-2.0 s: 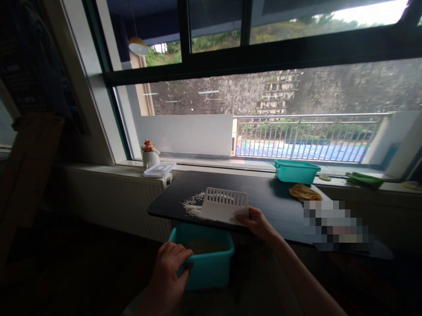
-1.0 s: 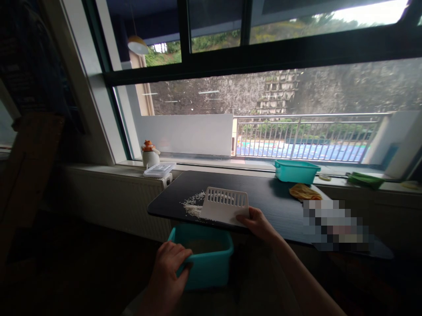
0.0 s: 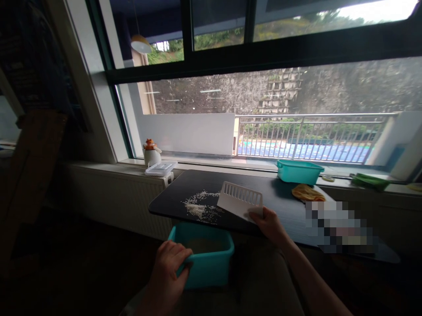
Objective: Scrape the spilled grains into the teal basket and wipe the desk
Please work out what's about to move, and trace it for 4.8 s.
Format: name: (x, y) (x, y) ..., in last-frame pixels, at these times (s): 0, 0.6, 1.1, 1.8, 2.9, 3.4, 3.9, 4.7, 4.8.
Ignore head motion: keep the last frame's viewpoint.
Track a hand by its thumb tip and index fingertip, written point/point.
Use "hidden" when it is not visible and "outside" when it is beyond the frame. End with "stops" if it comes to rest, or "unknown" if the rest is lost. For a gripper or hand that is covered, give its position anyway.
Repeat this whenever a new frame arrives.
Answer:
white slotted plastic scraper: (240, 201) (245, 213) (245, 203) (237, 204) (242, 211) (242, 196) (231, 204) (228, 212) (227, 213)
right hand: (248, 213)/(248, 211) (255, 225)/(254, 222) (255, 214)/(254, 214) (247, 216)/(245, 215) (253, 223)/(250, 221) (250, 206)/(249, 205) (241, 215)/(239, 215) (240, 223)/(238, 224) (239, 223)/(236, 223)

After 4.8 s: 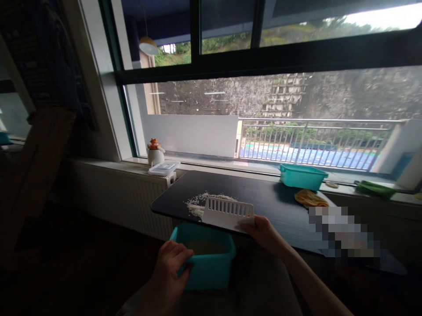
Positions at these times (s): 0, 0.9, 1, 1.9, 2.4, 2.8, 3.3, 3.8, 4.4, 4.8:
white slotted plastic scraper: (229, 214) (226, 209) (228, 209) (230, 212) (237, 206) (237, 209) (234, 207) (233, 205) (207, 200) (207, 203)
teal plastic basket: (204, 256) (202, 255) (202, 255) (205, 257) (207, 258) (208, 262) (210, 268) (194, 255) (193, 253) (196, 249)
spilled white grains: (196, 207) (196, 207) (196, 207) (197, 207) (199, 206) (199, 206) (199, 206) (199, 206) (205, 196) (205, 195)
left hand: (189, 260)/(196, 256) (186, 260)/(194, 255) (186, 260)/(195, 256) (191, 261)/(197, 257) (184, 279)/(193, 276) unknown
right hand: (241, 225)/(238, 225) (239, 220)/(236, 219) (239, 219)/(236, 220) (242, 222)/(241, 222) (246, 217)/(243, 216) (246, 218)/(242, 218) (246, 218)/(242, 218) (244, 215)/(241, 217) (220, 208)/(216, 211) (218, 209)/(214, 213)

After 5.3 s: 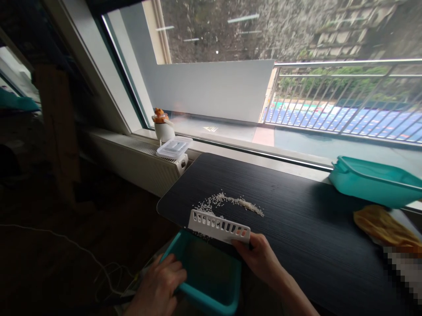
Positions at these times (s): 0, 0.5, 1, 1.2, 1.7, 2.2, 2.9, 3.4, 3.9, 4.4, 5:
white slotted plastic scraper: (219, 227) (214, 227) (211, 229) (211, 231) (214, 228) (214, 221) (213, 219) (214, 218) (215, 230) (218, 228) (224, 224)
left hand: (164, 297)/(176, 296) (162, 295)/(174, 293) (162, 292)/(173, 291) (162, 292)/(173, 291) (164, 290)/(174, 290) (164, 290)/(174, 291) (166, 292)/(175, 293) (166, 289)/(178, 290) (170, 283)/(181, 288) (170, 282)/(181, 286) (172, 276)/(180, 282)
right hand: (234, 241)/(229, 243) (230, 239)/(226, 244) (227, 242)/(222, 246) (229, 241)/(224, 246) (231, 239)/(226, 244) (228, 238)/(223, 242) (228, 235)/(225, 243) (231, 232)/(226, 235) (236, 245)/(234, 254) (237, 243)/(233, 249) (236, 241)/(232, 239)

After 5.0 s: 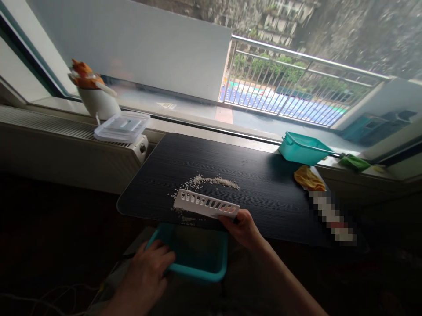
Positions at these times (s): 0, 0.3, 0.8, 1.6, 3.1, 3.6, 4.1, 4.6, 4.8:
white slotted plastic scraper: (206, 205) (206, 201) (202, 213) (206, 205) (213, 209) (214, 213) (207, 215) (206, 220) (209, 207)
spilled white grains: (196, 184) (200, 183) (195, 189) (200, 184) (194, 187) (194, 188) (192, 189) (192, 193) (194, 186)
left hand: (155, 274)/(167, 275) (161, 279)/(175, 276) (154, 289)/(167, 285) (161, 276)/(169, 278) (162, 276)/(168, 278) (160, 280)/(171, 278) (158, 280)/(166, 279) stops
right hand: (220, 218)/(215, 217) (221, 214)/(215, 211) (220, 223)/(214, 224) (222, 219)/(217, 220) (227, 221)/(223, 225) (229, 221)/(224, 226) (222, 226)/(214, 227) (221, 228)/(216, 232) (222, 221)/(216, 223)

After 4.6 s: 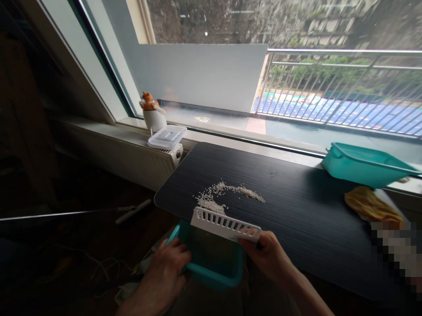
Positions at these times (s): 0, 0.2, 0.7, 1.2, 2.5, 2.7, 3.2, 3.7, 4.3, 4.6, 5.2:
white slotted plastic scraper: (226, 226) (230, 214) (227, 212) (225, 211) (232, 210) (231, 210) (230, 211) (227, 214) (230, 215) (228, 216) (232, 209)
spilled white grains: (215, 197) (217, 191) stops
right hand: (240, 238)/(235, 242) (242, 232)/(236, 232) (240, 229)/(233, 227) (238, 228)/(233, 229) (245, 227)/(240, 226) (245, 226)/(240, 226) (245, 226)/(239, 225) (243, 227)/(237, 225) (243, 231)/(237, 231) (242, 231)/(236, 229) (245, 228)/(239, 226)

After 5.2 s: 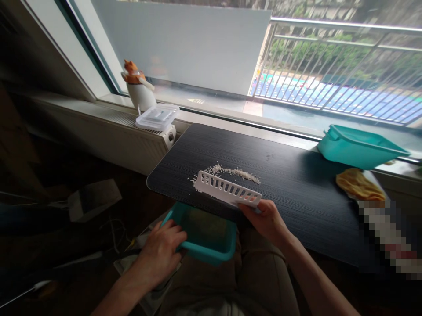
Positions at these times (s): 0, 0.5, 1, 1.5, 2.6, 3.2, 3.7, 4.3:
white slotted plastic scraper: (228, 190) (228, 191) (232, 187) (222, 194) (219, 200) (214, 201) (240, 184) (250, 194)
teal plastic basket: (200, 233) (202, 232) (203, 231) (202, 233) (198, 231) (194, 230) (212, 239) (206, 236)
spilled white grains: (214, 171) (214, 171) (202, 179) (213, 171) (210, 175) (208, 179) stops
left hand: (176, 246)/(180, 251) (176, 246)/(181, 251) (174, 247)/(180, 250) (173, 249)/(180, 252) (174, 247)/(177, 252) (173, 247)/(175, 251) (178, 256)/(188, 257) (176, 253)/(184, 253)
right hand: (240, 208)/(235, 206) (241, 207)/(236, 205) (244, 204)/(239, 203) (236, 208)/(231, 210) (234, 213)/(227, 212) (229, 214)/(224, 213) (250, 198)/(244, 194) (259, 208)/(253, 204)

